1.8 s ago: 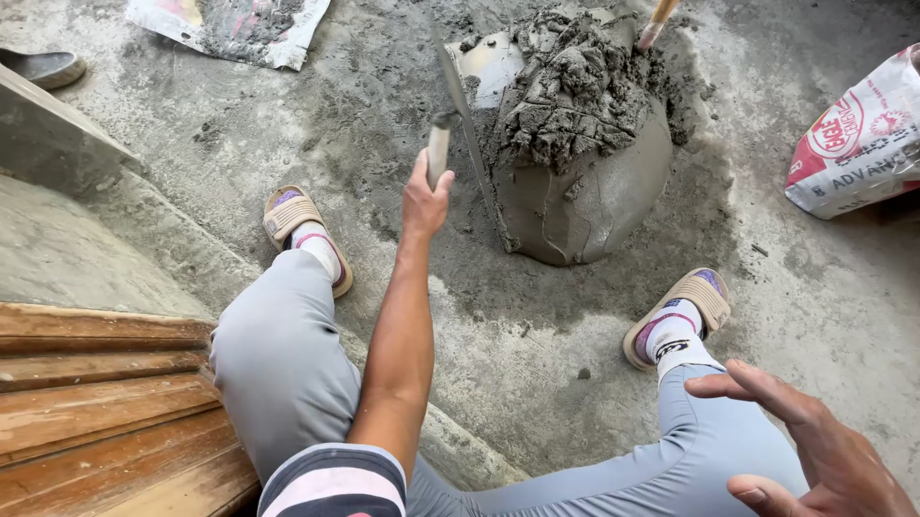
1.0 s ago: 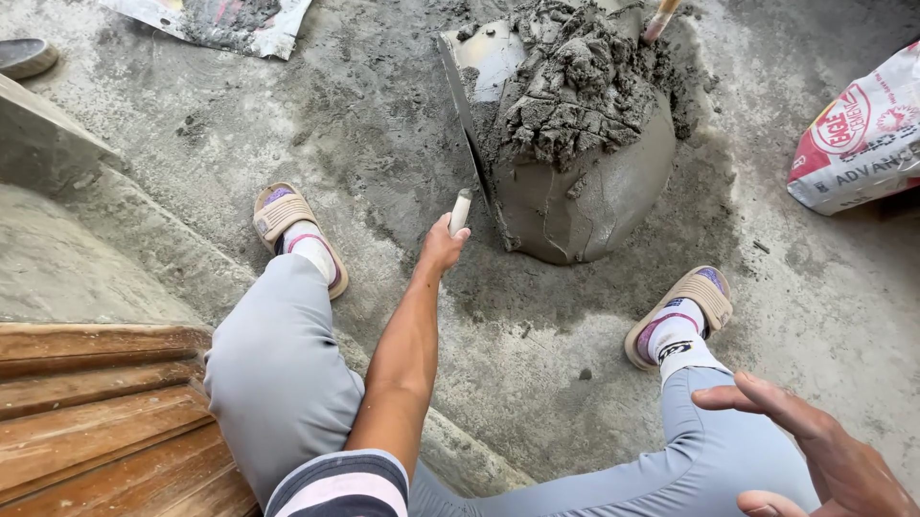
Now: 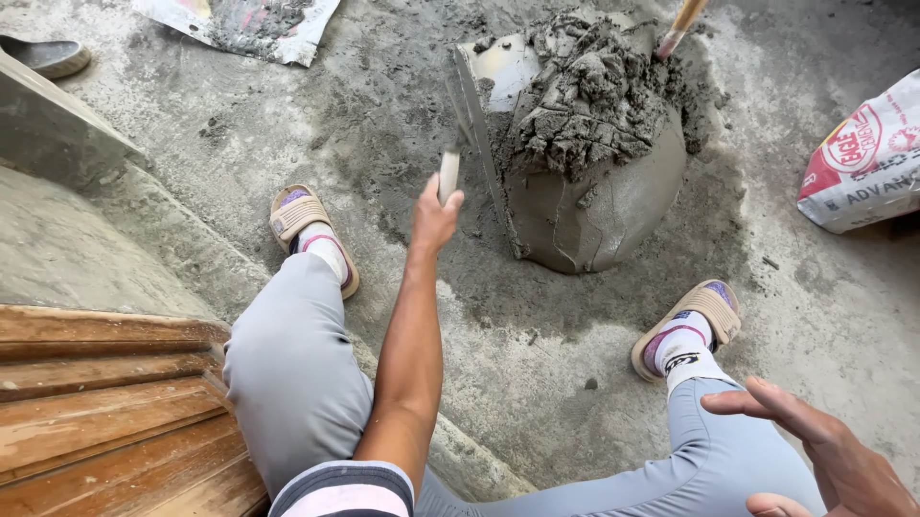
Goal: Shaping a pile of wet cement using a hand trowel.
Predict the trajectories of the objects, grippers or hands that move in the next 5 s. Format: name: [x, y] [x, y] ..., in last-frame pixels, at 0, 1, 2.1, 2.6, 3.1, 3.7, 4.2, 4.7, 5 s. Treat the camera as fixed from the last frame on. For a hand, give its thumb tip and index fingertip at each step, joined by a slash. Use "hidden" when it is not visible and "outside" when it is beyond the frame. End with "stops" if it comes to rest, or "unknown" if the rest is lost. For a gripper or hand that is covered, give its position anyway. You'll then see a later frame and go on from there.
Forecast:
hand trowel with wooden handle: [451, 151] [476, 192] [480, 222] [487, 221] [459, 203] [473, 194] [440, 156] [455, 179] [461, 179]
left hand: [455, 195]/[450, 182] [476, 232]/[466, 218] [478, 263]/[473, 250] [489, 265]/[481, 251] [463, 245]/[455, 234] [474, 235]/[465, 222] [448, 196]/[430, 175] [456, 220]/[450, 207] [461, 219]/[449, 203]
right hand: [747, 503]/[738, 385] [746, 494]/[737, 376] [758, 507]/[748, 383] [762, 512]/[753, 390] [751, 504]/[755, 382] [741, 489]/[732, 373] [737, 489]/[728, 375] [743, 478]/[723, 382] [736, 491]/[728, 385]

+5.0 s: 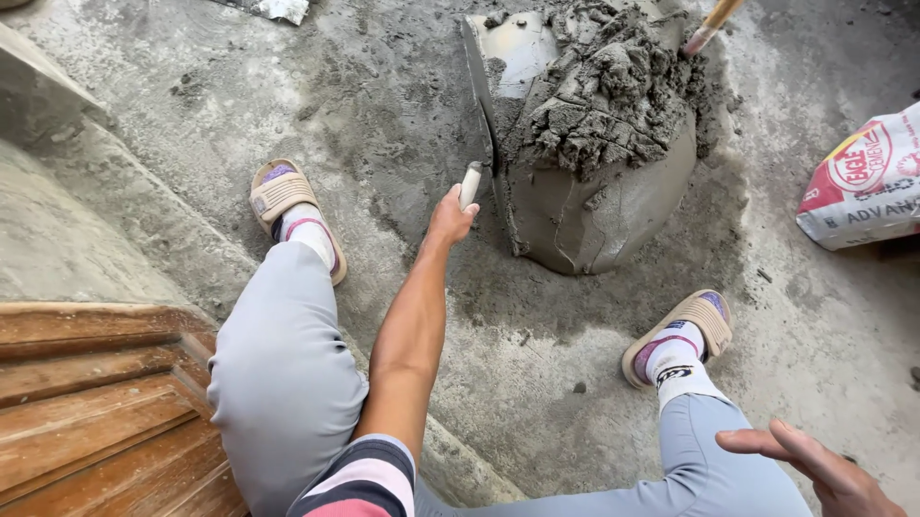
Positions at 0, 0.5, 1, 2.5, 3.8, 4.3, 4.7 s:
hand trowel with wooden handle: [476, 165] [513, 30] [599, 47] [510, 277] [494, 250] [481, 258] [436, 266]
left hand: [473, 208]/[460, 189] [504, 113]/[486, 59] [575, 62]/[595, 38] [403, 240]/[390, 217] [406, 234]/[396, 210] [406, 230]/[405, 200] [394, 218]/[388, 190]
right hand: outside/[767, 426] [757, 511]/[764, 396] [631, 29]/[575, 52] [501, 293]/[495, 307] [485, 267]/[481, 280] [473, 271]/[465, 285] [432, 282]/[430, 299]

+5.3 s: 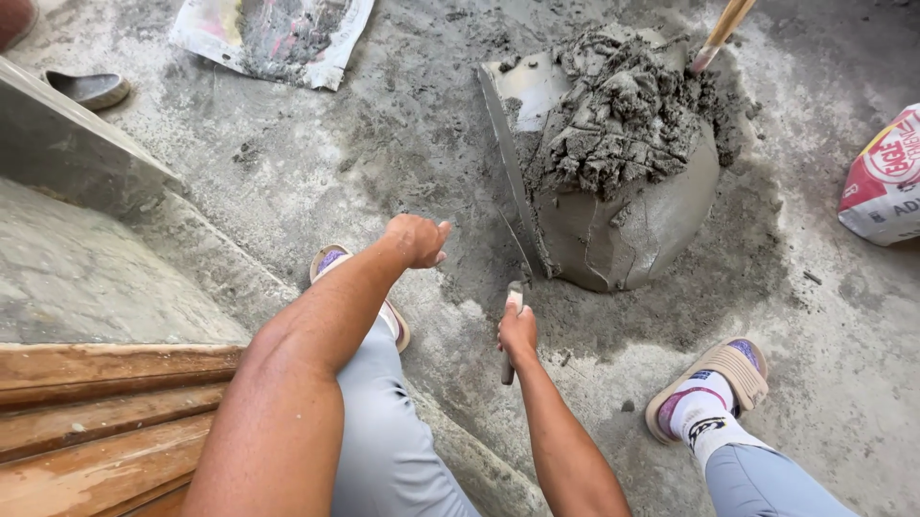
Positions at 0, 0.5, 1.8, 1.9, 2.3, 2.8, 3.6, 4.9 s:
hand trowel with wooden handle: [516, 286] [530, 275] [535, 269] [539, 266] [510, 246] [473, 219] [505, 202] [499, 182]
left hand: [440, 257]/[430, 235] [440, 210]/[430, 189] [425, 215]/[415, 200] [425, 215]/[414, 198] [425, 218]/[413, 201] [418, 224]/[410, 211] stops
right hand: [513, 303]/[508, 316] [526, 290]/[524, 301] [530, 287]/[524, 299] [532, 285]/[527, 296] [507, 266]/[500, 275] [470, 236]/[466, 247] [499, 218]/[495, 228] [492, 196]/[490, 207]

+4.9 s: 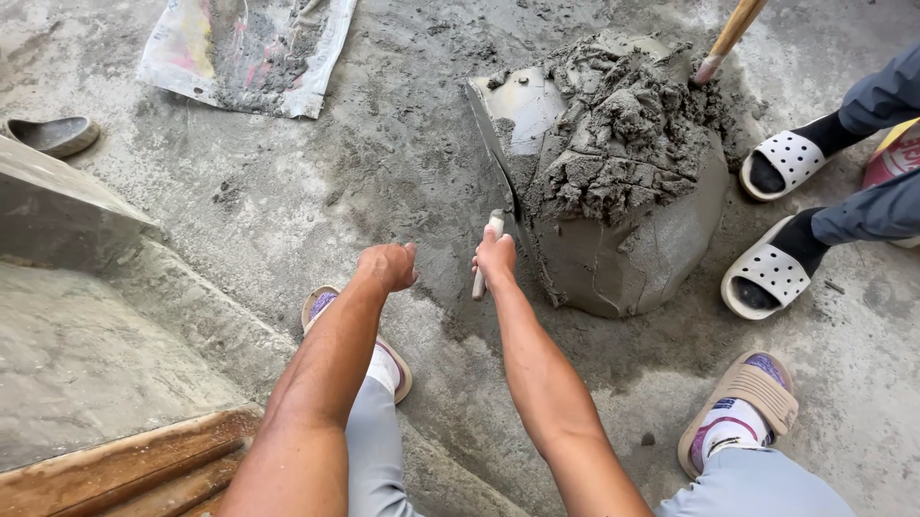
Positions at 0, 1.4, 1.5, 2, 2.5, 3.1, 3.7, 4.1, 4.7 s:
hand trowel with wooden handle: [497, 214] [493, 252] [503, 253] [521, 284] [537, 279] [523, 268] [530, 265] [530, 258] [523, 235]
left hand: [413, 272]/[402, 258] [488, 255]/[476, 271] [492, 260]/[479, 276] [475, 278]/[451, 282] [487, 280]/[462, 277] [470, 281]/[458, 274] [472, 285]/[460, 275] [468, 281]/[459, 273] [463, 281]/[454, 280]
right hand: [491, 231]/[490, 241] [503, 261]/[477, 285] [504, 270]/[489, 287] [514, 305]/[510, 314] [532, 302]/[530, 309] [518, 293]/[512, 298] [527, 286]/[523, 294] [526, 282]/[521, 290] [517, 263]/[513, 266]

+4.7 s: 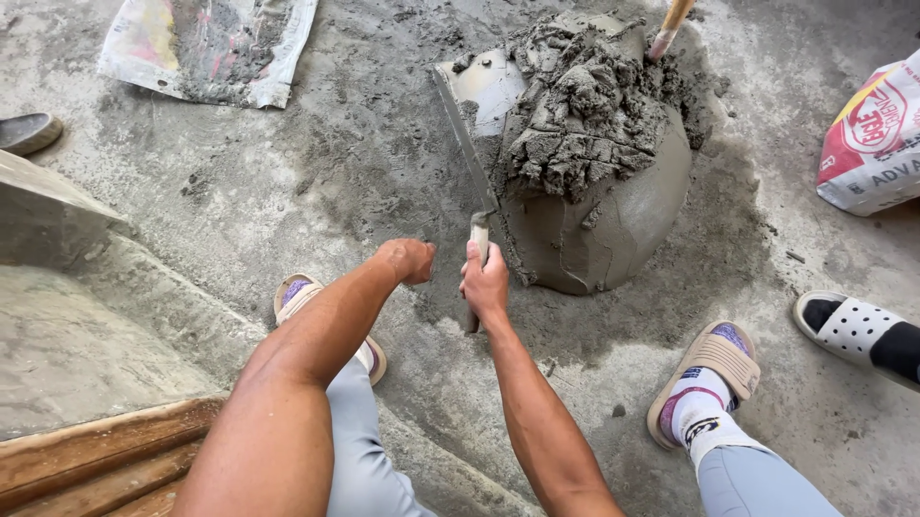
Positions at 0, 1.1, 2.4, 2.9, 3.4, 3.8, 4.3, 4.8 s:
hand trowel with wooden handle: [480, 218] [472, 229] [465, 194] [495, 159] [904, 123] outside outside outside
left hand: [423, 265]/[416, 265] [417, 263]/[412, 268] [412, 261]/[404, 267] [413, 257]/[407, 257] [665, 260]/[683, 204] [737, 42]/[700, 40] outside outside
right hand: [474, 245]/[472, 249] [465, 248]/[464, 259] [461, 213]/[461, 223] [483, 204]/[486, 205] [789, 196]/[764, 182] [801, 38]/[767, 42] outside outside

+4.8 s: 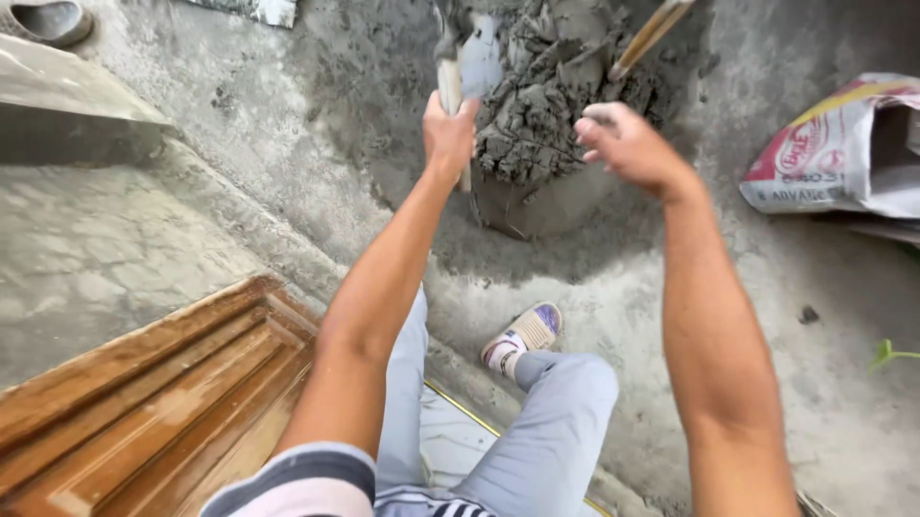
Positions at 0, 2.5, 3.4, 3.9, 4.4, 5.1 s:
hand trowel with wooden handle: [447, 55] [658, 292] [678, 287] [558, 450] [424, 459] [242, 379]
left hand: [470, 103]/[464, 101] [719, 238]/[707, 267] [709, 218]/[715, 236] [595, 409]/[605, 408] [495, 472]/[482, 463] [278, 442]/[263, 421]

